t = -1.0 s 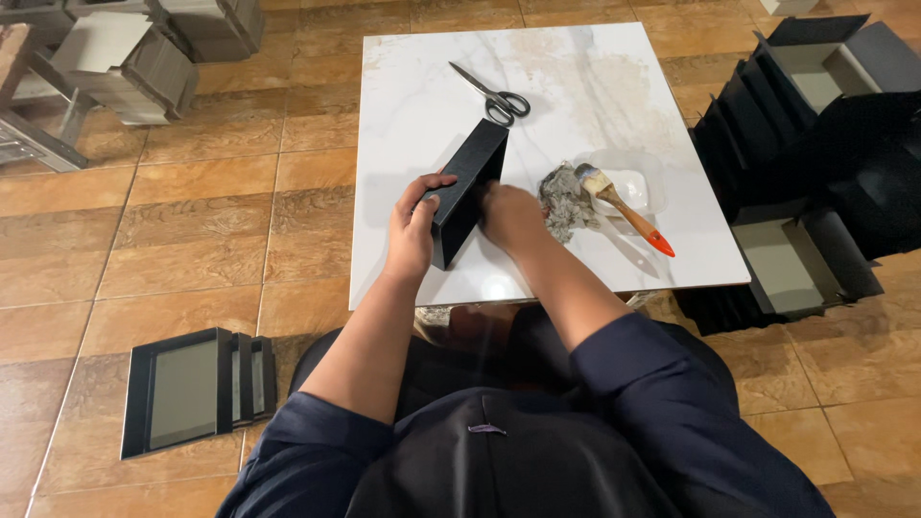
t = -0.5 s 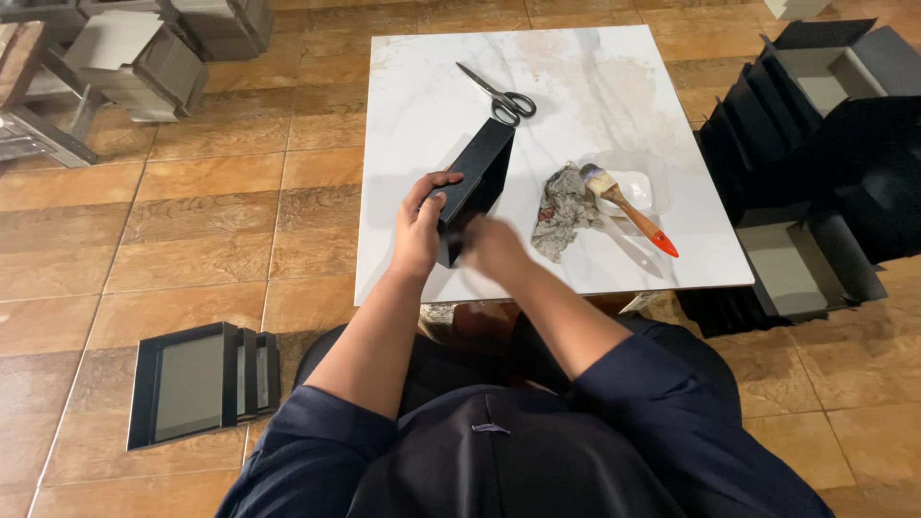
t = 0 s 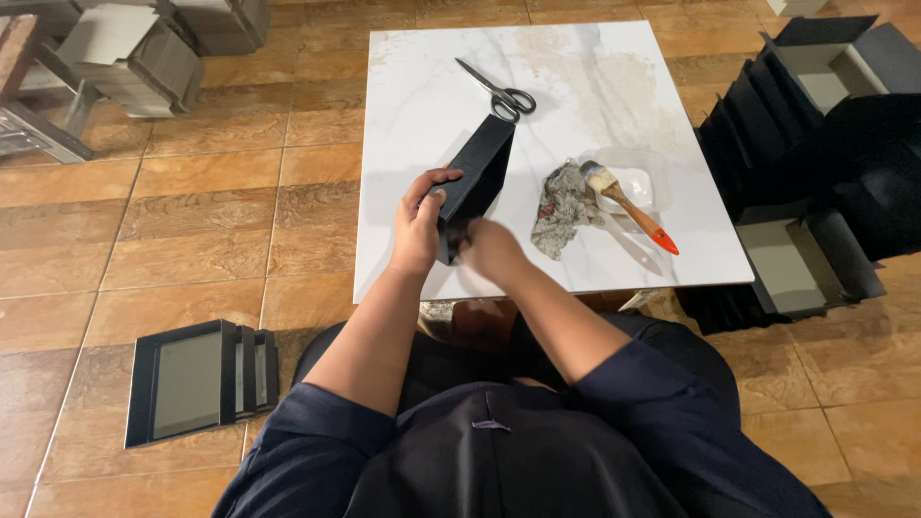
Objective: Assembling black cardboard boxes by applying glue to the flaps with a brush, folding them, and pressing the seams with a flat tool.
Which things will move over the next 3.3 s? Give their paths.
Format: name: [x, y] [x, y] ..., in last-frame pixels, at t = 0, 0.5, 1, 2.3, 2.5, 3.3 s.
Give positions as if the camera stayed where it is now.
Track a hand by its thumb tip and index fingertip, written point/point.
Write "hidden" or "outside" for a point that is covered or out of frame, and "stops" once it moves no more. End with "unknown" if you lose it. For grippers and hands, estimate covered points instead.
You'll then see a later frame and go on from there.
small dark flat pressing tool: [458, 240] [458, 244] [462, 247] [508, 224] [516, 221] hidden
crumpled gray rag: [566, 206] [566, 206] [566, 206] [566, 206] [566, 206] [508, 182]
right hand: [458, 244]/[465, 245] [456, 245]/[458, 244] [466, 250]/[467, 247] [464, 258]/[465, 257] [514, 230]/[514, 218] [481, 212]/[479, 188]

